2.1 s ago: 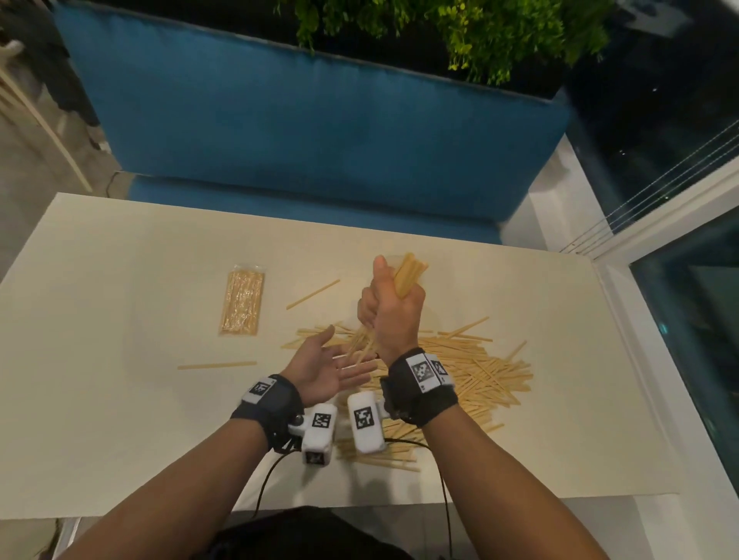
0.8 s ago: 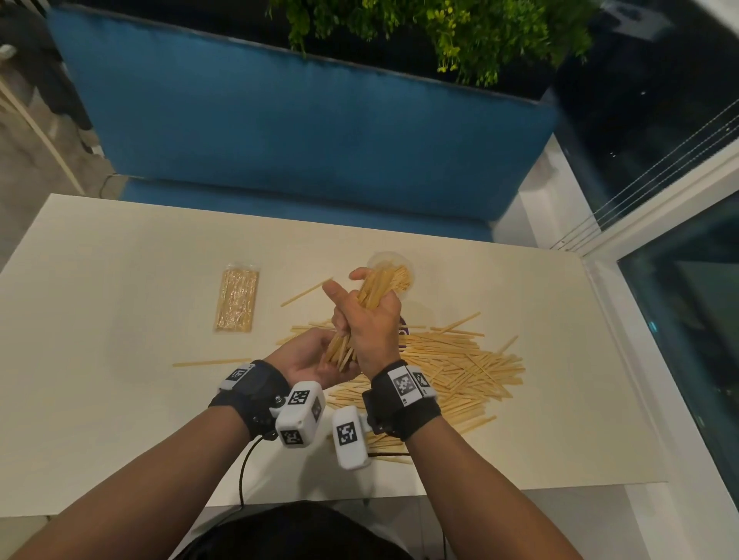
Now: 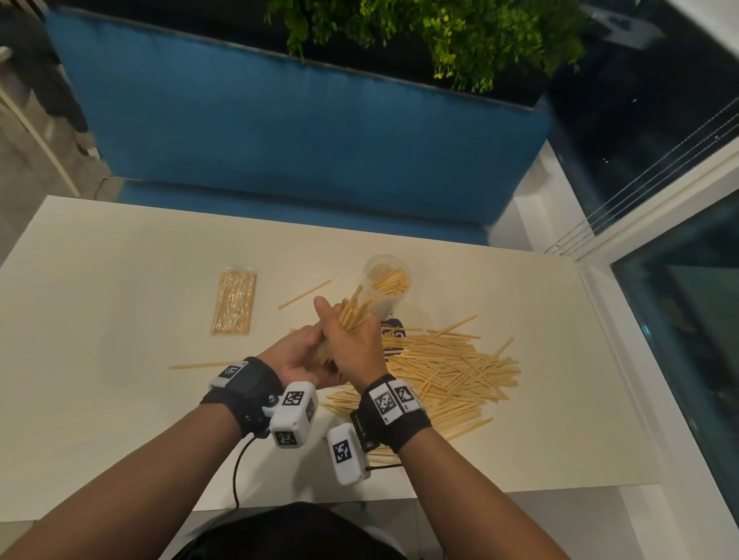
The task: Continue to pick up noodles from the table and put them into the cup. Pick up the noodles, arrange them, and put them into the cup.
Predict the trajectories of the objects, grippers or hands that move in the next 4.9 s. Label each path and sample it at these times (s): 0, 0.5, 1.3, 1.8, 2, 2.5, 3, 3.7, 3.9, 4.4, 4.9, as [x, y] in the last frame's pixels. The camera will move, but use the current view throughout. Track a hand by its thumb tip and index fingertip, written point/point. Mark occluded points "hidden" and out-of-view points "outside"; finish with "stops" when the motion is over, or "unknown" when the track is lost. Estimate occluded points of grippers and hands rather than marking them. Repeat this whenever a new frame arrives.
bundle of dry noodles: [344, 324] [347, 328] [327, 335] [335, 339] [367, 310] [385, 282] hidden hidden hidden hidden hidden
bundle of dry noodles: hidden hidden hidden hidden hidden hidden hidden hidden [392, 429] [372, 410] [358, 404]
left hand: [340, 315]/[362, 335] [342, 329]/[344, 347] [318, 328]/[321, 343] [319, 329]/[327, 337] [306, 334]/[320, 351] [260, 430]/[244, 442] [259, 427]/[247, 441] [258, 427]/[249, 442] [258, 431]/[249, 449] [194, 557]/outside [160, 545]/[163, 550]
right hand: [322, 300]/[322, 332] [329, 299]/[325, 326] [344, 321]/[338, 322] [360, 328]/[357, 324] [393, 301]/[390, 294] [400, 269]/[390, 270] [386, 291]/[391, 273] [407, 356]/[404, 335] [398, 453]/[395, 386] [375, 417]/[373, 394] [371, 412]/[362, 392]

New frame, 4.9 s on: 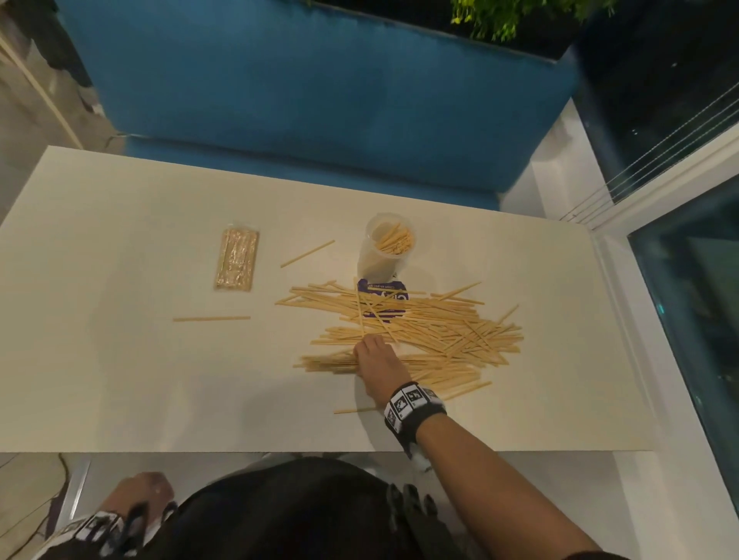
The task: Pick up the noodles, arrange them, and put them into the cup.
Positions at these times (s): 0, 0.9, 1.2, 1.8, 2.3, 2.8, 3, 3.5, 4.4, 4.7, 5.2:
bundle of dry noodles: [358, 363] [360, 350] [356, 334] [335, 317] [336, 298] [383, 260] [379, 265] [374, 261] [361, 267] [358, 267] [352, 274]
left hand: [167, 482]/[171, 487] [170, 487]/[172, 494] [210, 408]/[198, 434] [305, 290]/[325, 309] [291, 279]/[321, 300] [349, 292]/[372, 296] [353, 280]/[373, 283] [357, 277]/[379, 289] [362, 273]/[369, 286] [355, 274]/[352, 286] [334, 268]/[338, 281]
right hand: [370, 371]/[361, 351] [375, 356]/[354, 342] [351, 338]/[356, 332] [336, 322]/[342, 318] [331, 303]/[334, 311] [382, 205]/[386, 244] [372, 212]/[371, 253] [364, 215]/[369, 246] [341, 234]/[338, 255] [340, 237]/[380, 210] [377, 263]/[364, 262]

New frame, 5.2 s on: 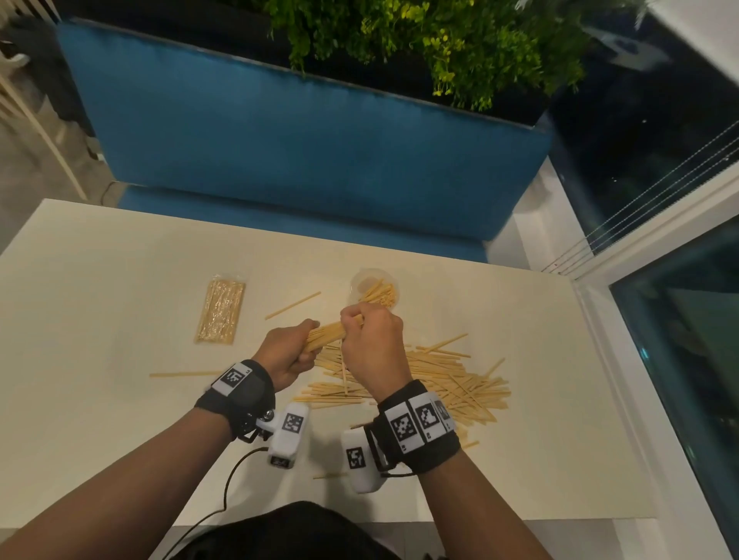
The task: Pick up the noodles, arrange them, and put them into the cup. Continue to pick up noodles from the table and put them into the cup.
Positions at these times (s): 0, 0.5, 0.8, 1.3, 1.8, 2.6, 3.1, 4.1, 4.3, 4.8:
bundle of dry noodles: [333, 333] [320, 343] [328, 335] [381, 287] [368, 290] hidden hidden hidden hidden hidden
bundle of dry noodles: hidden hidden hidden hidden hidden hidden hidden [414, 444] [416, 435] [416, 424]
single dry noodle: [352, 469] [352, 469] [352, 469] [352, 469] [352, 469] [352, 469] [352, 469] [369, 471] [373, 480] hidden
left hand: [316, 325]/[320, 339] [308, 337]/[307, 346] [313, 324]/[312, 335] [371, 320]/[350, 278] [379, 310]/[368, 274] [374, 298]/[369, 274] [371, 308]/[368, 275] [346, 485]/[338, 466] [349, 480]/[344, 487] [395, 425]/[386, 428]
right hand: [357, 324]/[344, 322] [331, 335]/[323, 331] [352, 325]/[347, 321] [402, 269]/[395, 268] [383, 294]/[379, 280] [363, 290]/[373, 284] [366, 304]/[376, 288] [436, 467]/[426, 443] [430, 446]/[425, 437] [441, 408]/[428, 397]

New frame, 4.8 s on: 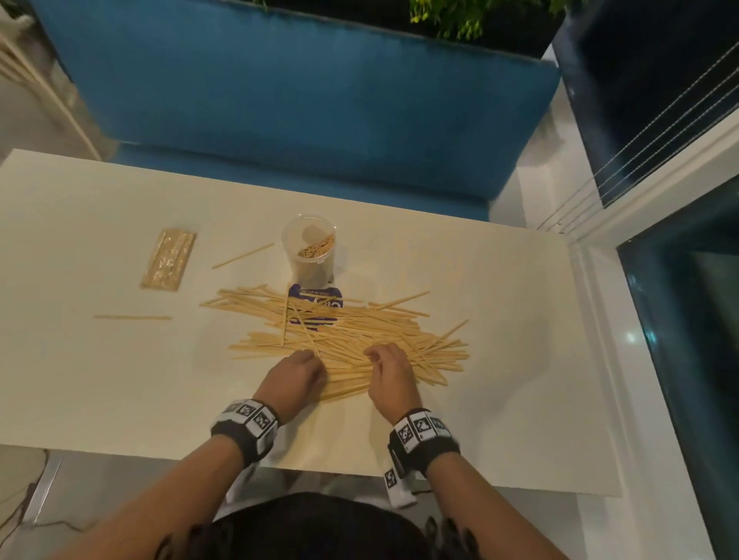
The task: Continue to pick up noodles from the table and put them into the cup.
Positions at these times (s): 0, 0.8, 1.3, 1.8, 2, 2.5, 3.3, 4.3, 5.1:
bundle of dry noodles: [349, 379] [320, 369] [314, 365] [334, 354] [334, 351] [346, 346] [324, 301] [302, 331] [309, 284]
left hand: [324, 377]/[317, 380] [162, 416]/[143, 441] [167, 403]/[148, 437] [155, 440]/[146, 461] [156, 455]/[145, 478] [154, 437]/[146, 462] [249, 335]/[252, 347] [265, 303]/[286, 322] [282, 338]/[311, 309]
right hand: [378, 364]/[366, 353] [341, 374]/[333, 356] [339, 375]/[336, 358] [358, 376]/[342, 353] [343, 364]/[341, 351] [335, 353]/[346, 352] [312, 307]/[324, 332] [287, 338]/[309, 336] [295, 279]/[300, 299]

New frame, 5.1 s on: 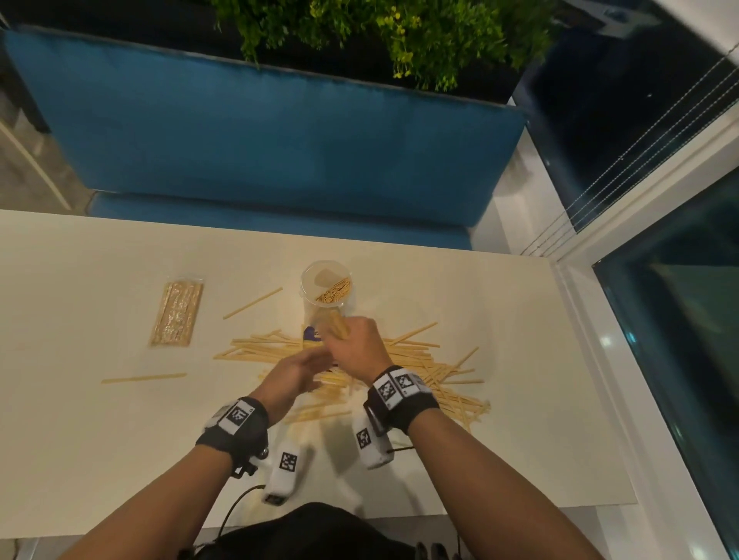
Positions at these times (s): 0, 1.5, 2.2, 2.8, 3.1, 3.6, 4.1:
bundle of dry noodles: [338, 331] [365, 320] [351, 336] [333, 345] [326, 358] [341, 285] [322, 282]
left hand: [313, 386]/[335, 354] [353, 327]/[378, 326] [355, 313]/[378, 331] [338, 331]/[342, 347] [315, 344]/[316, 357] [288, 290]/[302, 306] [334, 306]/[323, 265]
right hand: [323, 327]/[332, 347] [351, 278]/[350, 313] [327, 306]/[328, 317] [348, 325]/[341, 320] [335, 350]/[332, 342] [366, 274]/[362, 271] [324, 286]/[327, 276]

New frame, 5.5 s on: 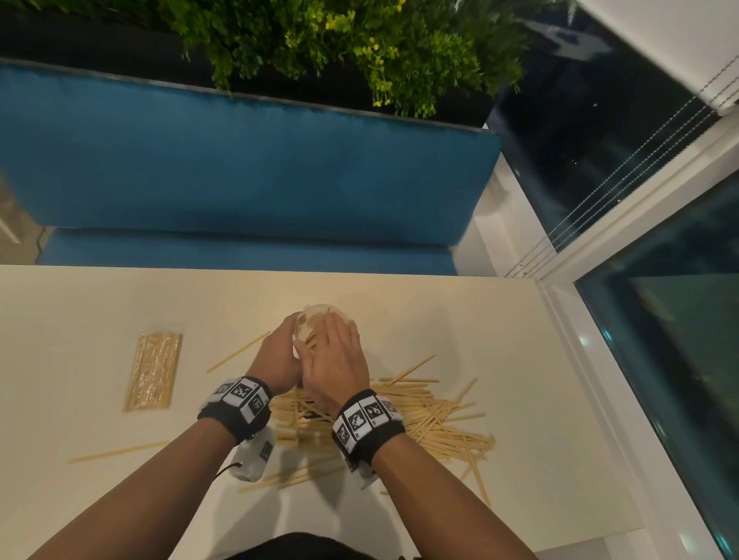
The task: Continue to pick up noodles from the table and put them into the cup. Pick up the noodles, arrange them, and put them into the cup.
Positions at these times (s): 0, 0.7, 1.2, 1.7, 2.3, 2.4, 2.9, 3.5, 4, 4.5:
bundle of dry noodles: hidden hidden [422, 430] [422, 430] [411, 420] [405, 421] [387, 425] [389, 395] [375, 395] [363, 390]
left hand: [311, 349]/[308, 316] [308, 389]/[295, 372] [402, 494]/[396, 474] [423, 492]/[415, 493] [376, 462]/[372, 465] [372, 473]/[367, 482] [341, 480]/[333, 491] [331, 389]/[325, 392] [355, 389]/[369, 397] [338, 372]/[362, 382]
right hand: [302, 335]/[322, 320] [404, 385]/[404, 366] [459, 470]/[473, 463] [488, 470]/[486, 452] [423, 461]/[419, 402] [424, 465]/[417, 406] [433, 446]/[409, 420] [429, 416]/[415, 402] [386, 409]/[395, 396] [380, 399]/[387, 392]

